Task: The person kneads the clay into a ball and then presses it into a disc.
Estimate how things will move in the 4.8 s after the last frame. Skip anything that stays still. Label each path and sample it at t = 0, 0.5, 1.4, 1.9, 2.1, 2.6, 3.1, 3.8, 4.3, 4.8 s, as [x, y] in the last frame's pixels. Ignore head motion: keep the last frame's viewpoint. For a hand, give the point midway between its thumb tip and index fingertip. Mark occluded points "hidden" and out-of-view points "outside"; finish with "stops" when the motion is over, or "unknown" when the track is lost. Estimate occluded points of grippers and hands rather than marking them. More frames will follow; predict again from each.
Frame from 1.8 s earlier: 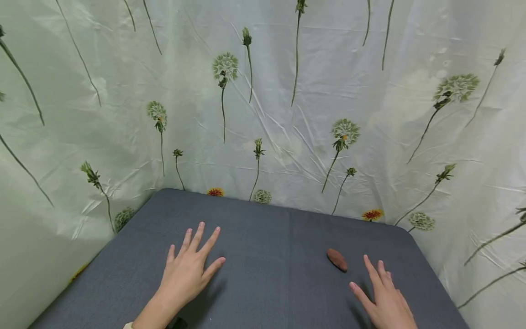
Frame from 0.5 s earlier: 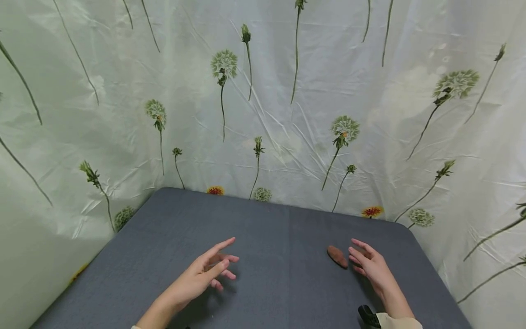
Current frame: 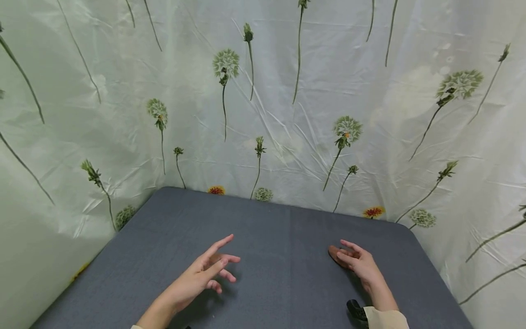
reddish-brown lump of clay: [336, 255] [333, 253] [293, 240] [287, 240] [287, 242] [296, 240] [288, 238] [301, 244] [277, 243] [282, 246]
left hand: [228, 249] [233, 249] [281, 231] [282, 230] [281, 231] [290, 238] [282, 225] [295, 235] [276, 217] [282, 222]
right hand: [338, 248] [331, 247] [295, 236] [287, 236] [285, 236] [299, 226] [293, 228] [306, 224] [283, 230] [288, 227]

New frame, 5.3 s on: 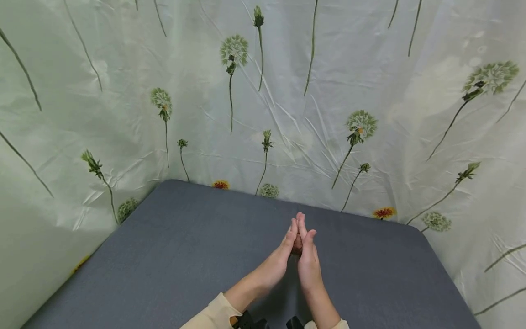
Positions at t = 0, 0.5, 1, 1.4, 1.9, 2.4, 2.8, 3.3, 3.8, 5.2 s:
reddish-brown lump of clay: [298, 246] [277, 240] [294, 248] [282, 246] [281, 243] [283, 243] [273, 240] [289, 245] [276, 242] [292, 244]
left hand: [291, 223] [270, 206] [288, 225] [274, 213] [276, 217] [278, 215] [265, 205] [281, 216] [268, 204] [284, 216]
right hand: [304, 221] [289, 225] [306, 219] [293, 225] [291, 225] [293, 225] [280, 229] [298, 223] [285, 230] [299, 220]

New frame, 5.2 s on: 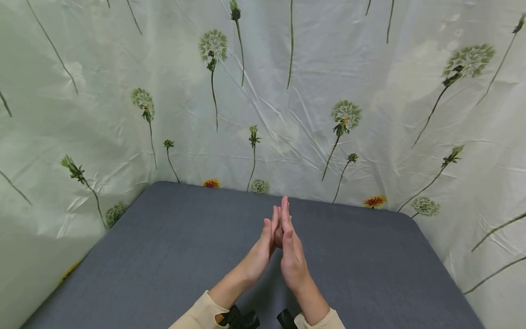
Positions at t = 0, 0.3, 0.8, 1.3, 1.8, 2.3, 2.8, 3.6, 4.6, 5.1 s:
reddish-brown lump of clay: [279, 239] [270, 236] [266, 237] [271, 245] [270, 250] [267, 241] [266, 237] [257, 232] [259, 234] [274, 238]
left hand: [271, 211] [262, 205] [259, 204] [262, 214] [262, 217] [257, 207] [257, 207] [248, 199] [249, 198] [267, 209]
right hand: [285, 214] [279, 219] [273, 221] [277, 228] [277, 229] [276, 224] [272, 220] [266, 223] [266, 222] [280, 215]

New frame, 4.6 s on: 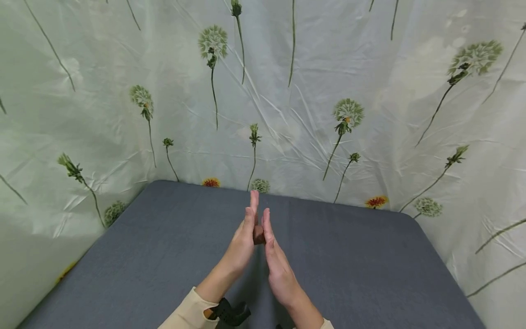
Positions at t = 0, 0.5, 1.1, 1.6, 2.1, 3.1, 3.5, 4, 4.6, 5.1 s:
reddish-brown lump of clay: [259, 235] [274, 239] [266, 234] [274, 236] [287, 242] [283, 239] [289, 241] [268, 236] [286, 238] [269, 236]
left hand: [249, 198] [267, 209] [253, 199] [260, 205] [276, 214] [274, 215] [282, 220] [262, 203] [276, 216] [258, 201]
right hand: [267, 223] [281, 216] [275, 218] [284, 215] [296, 209] [291, 214] [298, 212] [282, 217] [297, 210] [280, 218]

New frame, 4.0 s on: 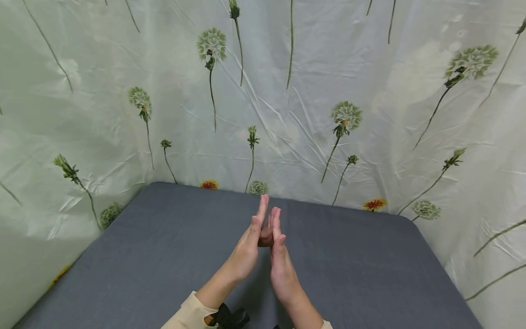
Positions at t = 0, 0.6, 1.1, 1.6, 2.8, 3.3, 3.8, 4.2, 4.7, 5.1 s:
reddish-brown lump of clay: [265, 238] [284, 240] [267, 238] [271, 241] [267, 239] [281, 241] [281, 241] [263, 240] [281, 243] [279, 244]
left hand: [260, 205] [274, 218] [256, 202] [264, 209] [258, 205] [272, 217] [271, 215] [256, 204] [276, 220] [271, 217]
right hand: [279, 219] [294, 212] [277, 220] [283, 219] [277, 222] [293, 214] [291, 214] [273, 223] [291, 213] [288, 216]

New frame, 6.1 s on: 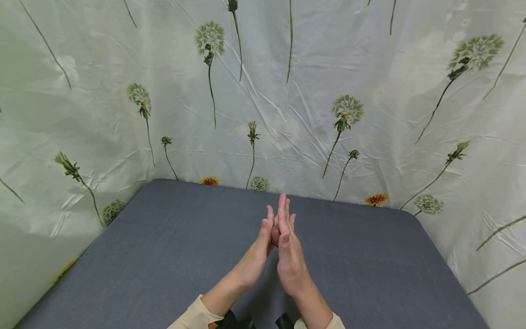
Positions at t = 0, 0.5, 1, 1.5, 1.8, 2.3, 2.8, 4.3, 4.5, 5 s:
reddish-brown lump of clay: [275, 235] [270, 234] [258, 233] [281, 237] [291, 235] [272, 232] [288, 234] [260, 235] [262, 236] [267, 238]
left hand: [268, 210] [261, 206] [248, 196] [271, 211] [276, 214] [260, 203] [271, 211] [249, 200] [265, 210] [257, 206]
right hand: [283, 212] [280, 215] [264, 224] [293, 208] [305, 206] [286, 214] [302, 205] [268, 219] [277, 216] [275, 217]

